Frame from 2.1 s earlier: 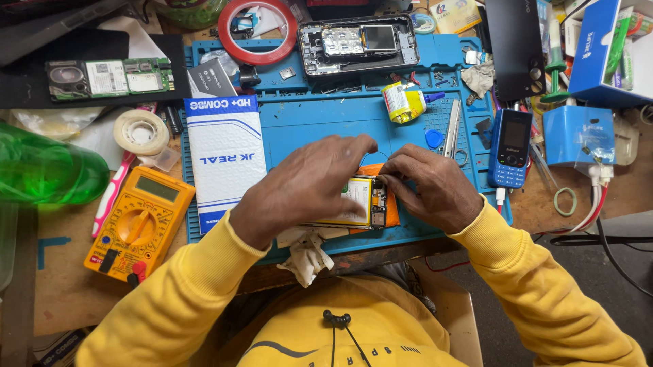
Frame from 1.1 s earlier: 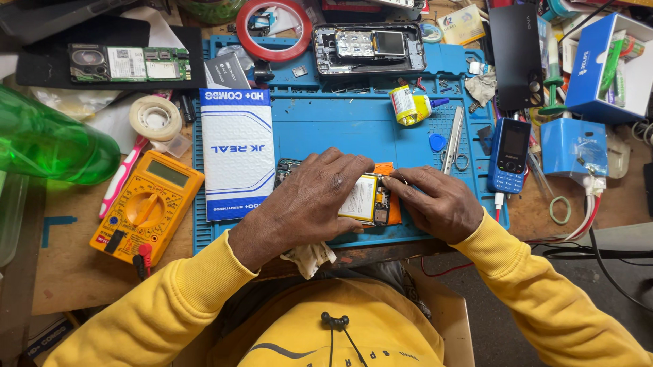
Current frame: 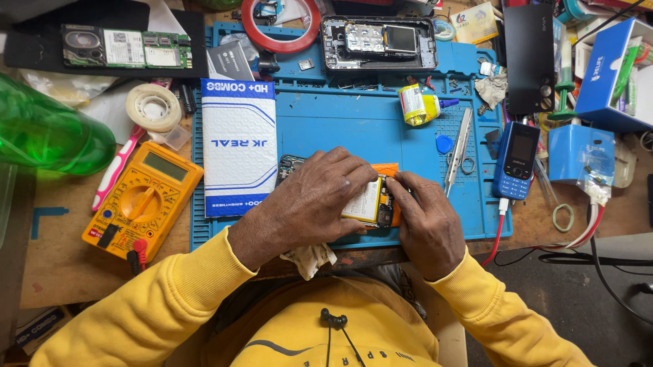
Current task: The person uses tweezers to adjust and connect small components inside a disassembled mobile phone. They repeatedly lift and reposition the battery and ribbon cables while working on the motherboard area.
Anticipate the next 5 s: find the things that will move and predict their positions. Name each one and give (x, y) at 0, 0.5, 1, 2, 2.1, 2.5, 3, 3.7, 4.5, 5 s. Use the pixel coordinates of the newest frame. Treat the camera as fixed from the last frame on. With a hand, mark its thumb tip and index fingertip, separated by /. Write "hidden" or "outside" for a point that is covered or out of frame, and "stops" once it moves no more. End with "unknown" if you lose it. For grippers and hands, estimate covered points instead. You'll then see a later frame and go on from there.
metal tweezers: (458, 151) (458, 151) (462, 143) (481, 189) (477, 189) (477, 189) (472, 189) (465, 190) (472, 194) (465, 200)
left hand: (362, 230)/(373, 180) (362, 230)/(371, 181) (364, 235)/(388, 188) (371, 242)/(384, 177) (370, 240)/(383, 175) (369, 239)/(382, 174) stops
right hand: (405, 205)/(392, 177) (407, 200)/(391, 178) (440, 175)/(455, 155) (429, 185)/(429, 172) (423, 187)/(424, 174) (424, 187)/(425, 174) (420, 189)/(422, 174) (417, 191)/(417, 178) (421, 191)/(421, 179) (415, 196)/(417, 182)

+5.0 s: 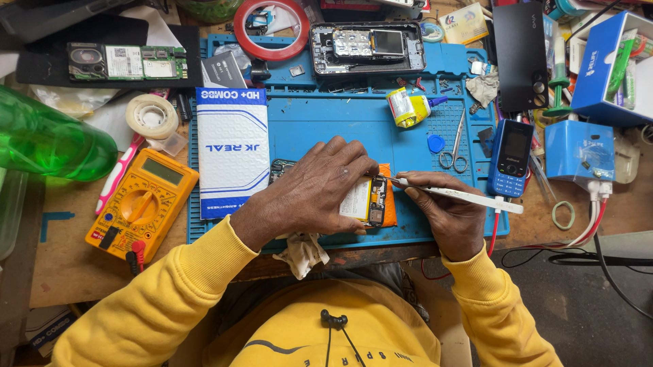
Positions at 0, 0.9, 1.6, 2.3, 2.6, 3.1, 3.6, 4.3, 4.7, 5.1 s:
metal tweezers: (457, 195) (454, 193) (456, 196) (453, 195) (459, 196) (458, 195) (461, 187) (458, 180) (457, 191) (459, 197)
right hand: (409, 192)/(410, 178) (409, 190)/(409, 178) (410, 189)/(410, 179) (407, 190)/(407, 179) (411, 188)/(411, 178) (409, 188)/(408, 179) (411, 182)/(410, 174) (410, 178)/(408, 173) (411, 185)/(408, 175) (407, 188)/(407, 176)

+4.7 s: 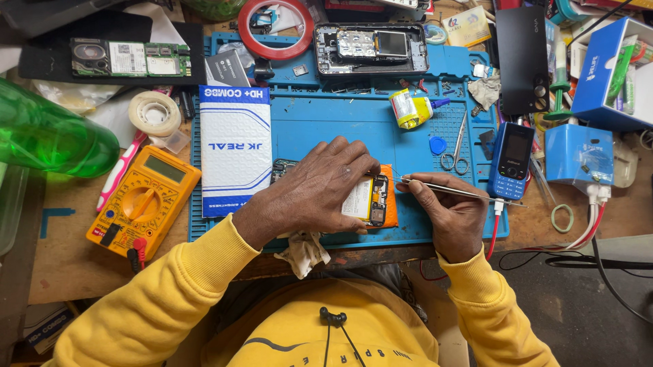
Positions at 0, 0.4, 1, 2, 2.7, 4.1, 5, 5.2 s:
metal tweezers: (457, 193) (459, 198) (458, 201) (455, 195) (467, 170) (463, 144) stops
black phone back cover: (522, 60) (522, 60) (522, 60) (522, 60) (522, 60) outside outside (637, 84)
opened smartphone with yellow-edged battery: (339, 194) (339, 194) (338, 194) (337, 194) (343, 207) (339, 185) stops
left hand: (365, 233)/(372, 174) (363, 234)/(372, 174) (363, 234)/(372, 174) (360, 233)/(370, 175) (376, 239)/(387, 175) (292, 141)/(310, 133) (363, 177)/(372, 137) (373, 186)/(381, 141)
right hand: (413, 186)/(410, 176) (410, 189)/(410, 177) (410, 191)/(410, 179) (408, 190)/(409, 178) (443, 177)/(443, 192) outside outside (619, 159)/outside

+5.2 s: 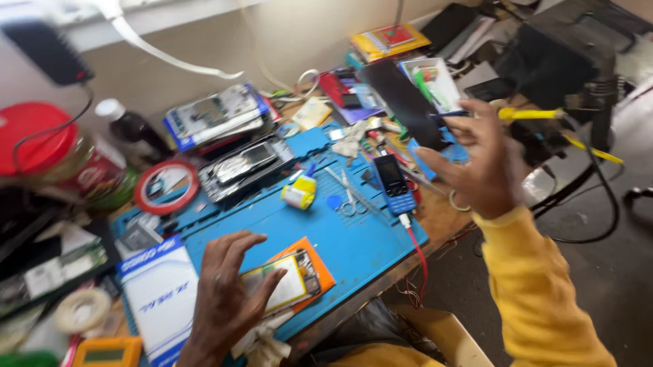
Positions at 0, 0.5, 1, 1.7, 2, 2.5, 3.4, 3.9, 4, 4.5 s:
metal tweezers: (359, 196) (359, 196) (344, 184) (375, 188) (373, 189) (376, 225) (372, 227) (364, 210) (363, 210) (358, 207)
black phone back cover: (406, 104) (341, 117) stops
left hand: (281, 272)/(262, 239) (269, 280)/(262, 264) (279, 285)/(283, 260) stops
right hand: (421, 157)/(461, 109) (333, 192)/(336, 187) (326, 205)/(323, 196) (357, 193)/(350, 177) (350, 200)/(349, 188) (324, 245)/(328, 235) (319, 247)/(325, 238) (319, 229)/(325, 223) stops

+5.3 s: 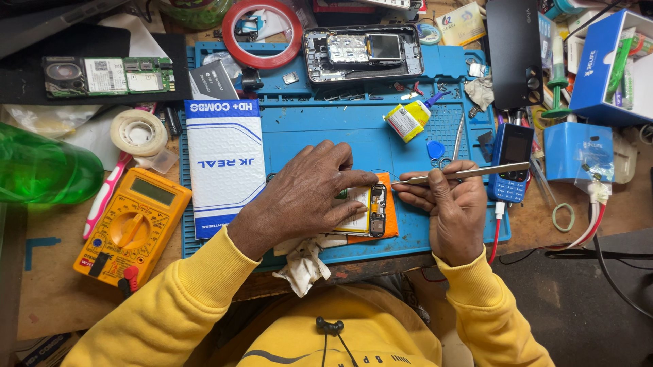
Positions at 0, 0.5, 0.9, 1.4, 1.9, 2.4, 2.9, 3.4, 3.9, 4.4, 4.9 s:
metal tweezers: (462, 174) (464, 185) (461, 181) (464, 179) (463, 184) (468, 185) (516, 207) (520, 207) (518, 207) (473, 187) (443, 186)
left hand: (364, 210)/(371, 182) (363, 209)/(372, 181) (363, 208)/(372, 182) (365, 211)/(374, 183) (364, 210)/(373, 184) (367, 210)/(378, 178) (373, 193)/(381, 190) (377, 193)/(385, 192) (394, 186)/(390, 180) (342, 171)/(359, 152) (352, 246)/(357, 182)
right hand: (437, 171)/(443, 168) (427, 181)/(440, 183) (429, 177)/(440, 177) (434, 176)/(445, 174) (430, 178)/(443, 179) (431, 180)/(442, 179) (480, 189)/(490, 182) (482, 189)/(491, 181) (481, 188)/(488, 174) (449, 185)/(456, 171) (388, 185)/(388, 178)

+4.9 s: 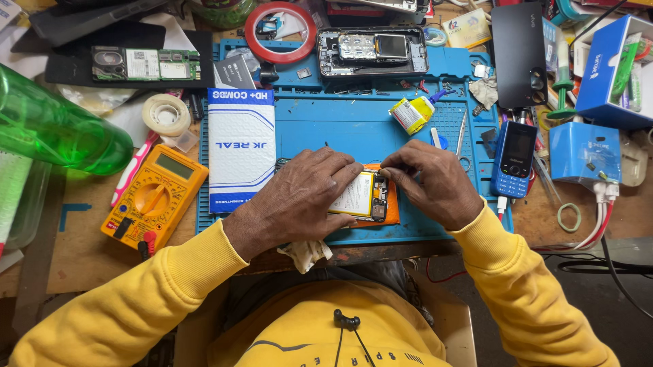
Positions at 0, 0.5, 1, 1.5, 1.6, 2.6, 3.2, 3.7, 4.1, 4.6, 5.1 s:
left hand: (351, 227)/(357, 167) (349, 225)/(355, 170) (349, 225)/(354, 172) (348, 225)/(354, 173) (348, 224)/(354, 173) (347, 217)/(367, 178) (347, 223)/(360, 174) (347, 223)/(358, 175) (345, 221)/(357, 176) (348, 224)/(353, 184) (349, 223)/(356, 177)
right hand: (386, 172)/(386, 166) (385, 174)/(390, 167) (389, 191)/(383, 173) (395, 204)/(384, 174) (396, 205)/(385, 173) (406, 200)/(381, 169) (399, 199)/(379, 173) (402, 196)/(379, 172) (410, 189)/(388, 163) (397, 193)/(379, 176) (383, 169)/(386, 164)

